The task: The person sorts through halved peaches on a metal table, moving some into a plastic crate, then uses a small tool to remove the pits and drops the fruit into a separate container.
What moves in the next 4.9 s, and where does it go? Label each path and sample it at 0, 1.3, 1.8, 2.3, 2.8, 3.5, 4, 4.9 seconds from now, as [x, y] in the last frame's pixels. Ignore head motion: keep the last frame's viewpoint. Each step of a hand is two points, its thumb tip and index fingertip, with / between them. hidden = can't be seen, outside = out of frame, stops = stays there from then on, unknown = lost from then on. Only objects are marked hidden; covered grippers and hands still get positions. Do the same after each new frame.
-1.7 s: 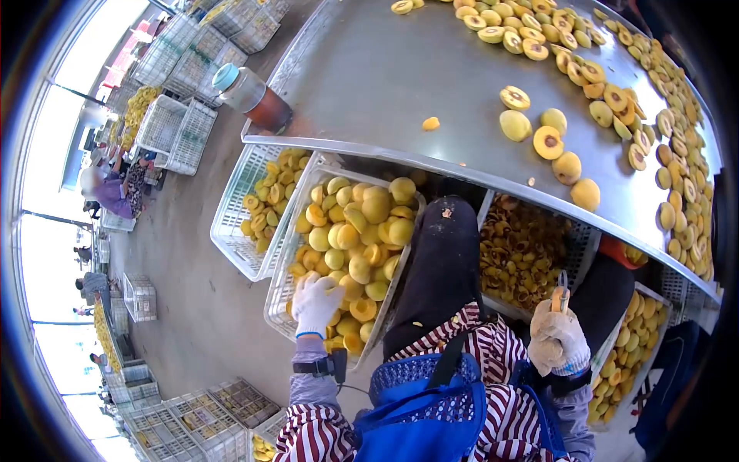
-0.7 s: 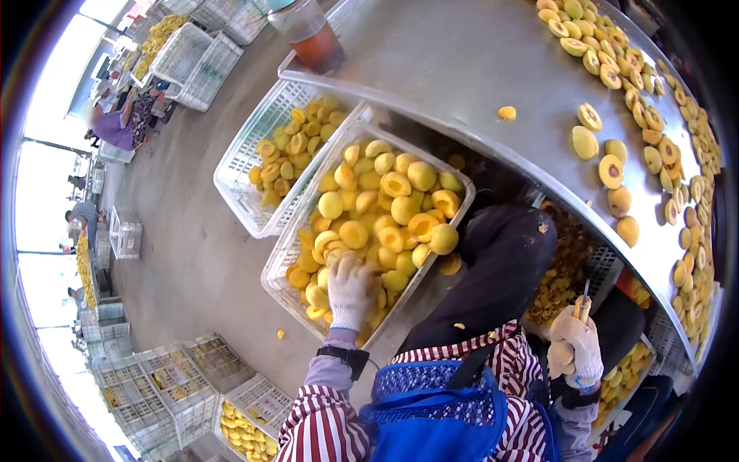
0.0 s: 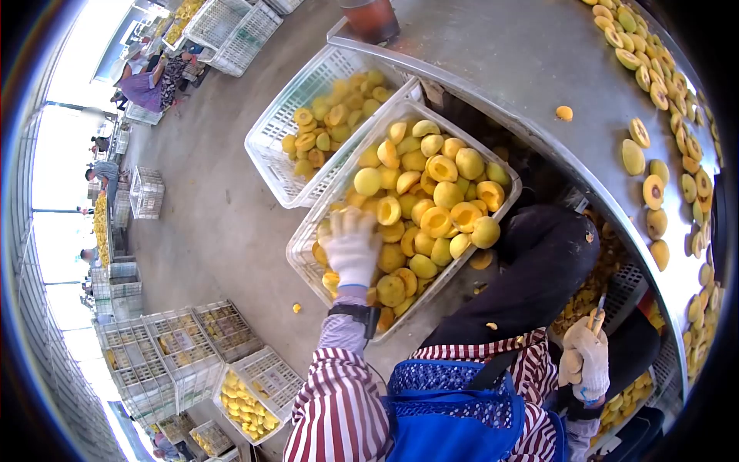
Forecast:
wooden-handled pitting tool: [597, 319] [586, 314] [578, 309] [577, 308] [581, 309] [580, 312] [585, 314] [577, 311]
left hand: [378, 241]/[368, 219] [456, 258]/[447, 231] [364, 197]/[343, 180] [429, 244]/[401, 217] [433, 278]/[434, 261] [413, 284]/[407, 284] [408, 289]/[403, 276] [432, 250]/[423, 229]
right hand: [578, 333]/[575, 341] [568, 326]/[562, 338] [561, 320]/[557, 328] [559, 321]/[556, 333] [563, 321]/[559, 330] [562, 322]/[557, 332] [567, 321]/[562, 333] [562, 320]/[557, 330]

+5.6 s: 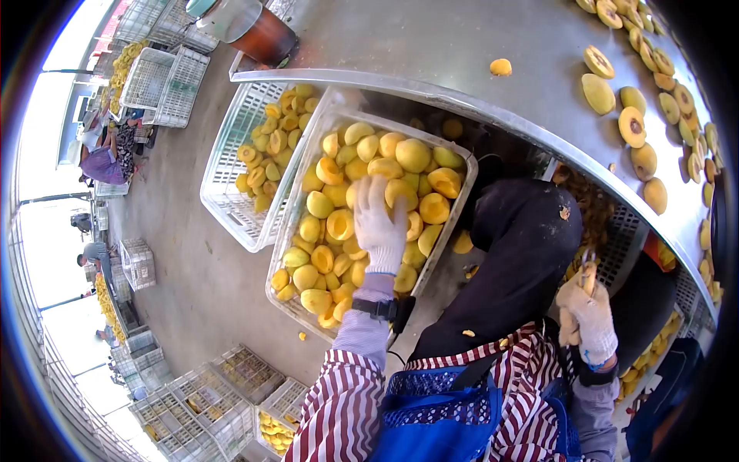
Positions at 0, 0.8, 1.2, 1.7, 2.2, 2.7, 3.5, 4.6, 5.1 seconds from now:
wooden-handled pitting tool: [589, 275] [636, 180] [636, 180] stops
left hand: [404, 202]/[386, 178] [435, 171]/[421, 148] [401, 152]/[388, 132] [365, 131]/[347, 117] [353, 132]/[349, 122] [354, 138]/[350, 119] [338, 131]/[326, 122] [341, 173]/[315, 156] [318, 236]/[295, 226]
right hand: [568, 288]/[566, 301] [619, 185]/[620, 205] [619, 183]/[619, 203] [622, 185]/[621, 200] [618, 184]/[619, 204] [619, 183]/[619, 201] [618, 185]/[617, 202] [623, 190]/[625, 205] [622, 184]/[622, 205]

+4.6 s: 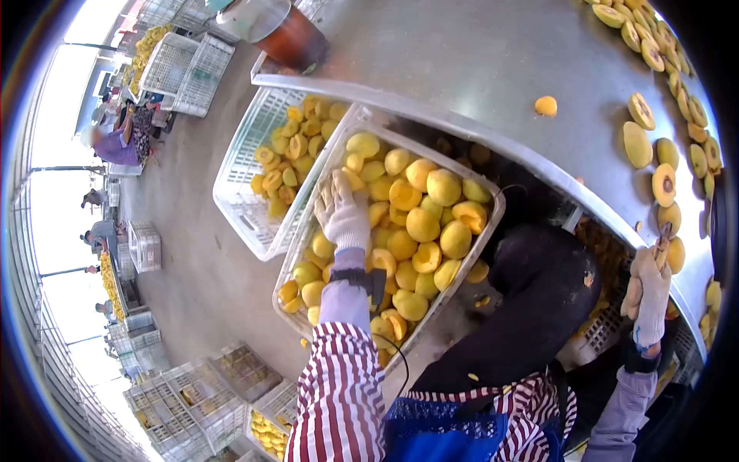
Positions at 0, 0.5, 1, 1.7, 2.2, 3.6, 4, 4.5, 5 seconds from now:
wooden-handled pitting tool: [662, 249] [662, 248] [663, 250] [662, 247] [663, 244] [652, 268] [615, 368] [681, 332] [673, 319]
left hand: [362, 193]/[336, 172] [332, 255]/[309, 242] [314, 269]/[290, 259] [299, 306]/[286, 298] [303, 299]/[286, 290] [386, 327]/[373, 308] [599, 392]/[638, 365] [710, 217]/[715, 195] unknown
right hand: [645, 249]/[644, 264] [646, 244]/[642, 265] [647, 245]/[643, 266] [646, 244]/[639, 263] [646, 241]/[641, 261] [634, 272]/[630, 279] [599, 386]/[597, 379] [676, 340]/[667, 342] [679, 325]/[663, 315]

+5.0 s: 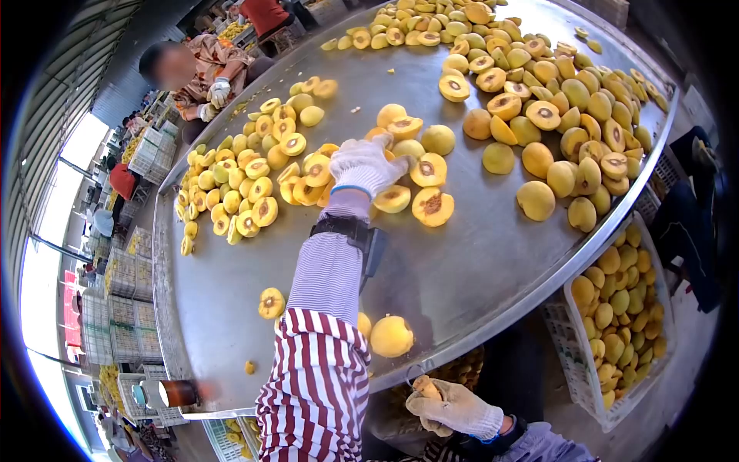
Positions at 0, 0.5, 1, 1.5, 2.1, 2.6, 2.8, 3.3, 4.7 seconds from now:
wooden-handled pitting tool: [425, 387] [426, 394] [443, 385] [426, 448] outside outside outside outside outside
yellow peach half: hidden hidden [417, 263] [393, 442] outside outside outside outside hidden
peach half with red pit: [432, 207] [440, 210] [422, 260] [403, 310] stops
orange peach half with pit: [376, 150] [332, 377] stops
left hand: [403, 162]/[383, 148] [445, 194]/[428, 176] [426, 282]/[429, 240] [388, 454]/[379, 406] outside outside/[325, 460] outside outside [342, 341]/[320, 310]
right hand: [410, 403]/[405, 398] [416, 414]/[407, 407] [434, 404]/[422, 398] outside/[405, 452] outside outside outside outside outside

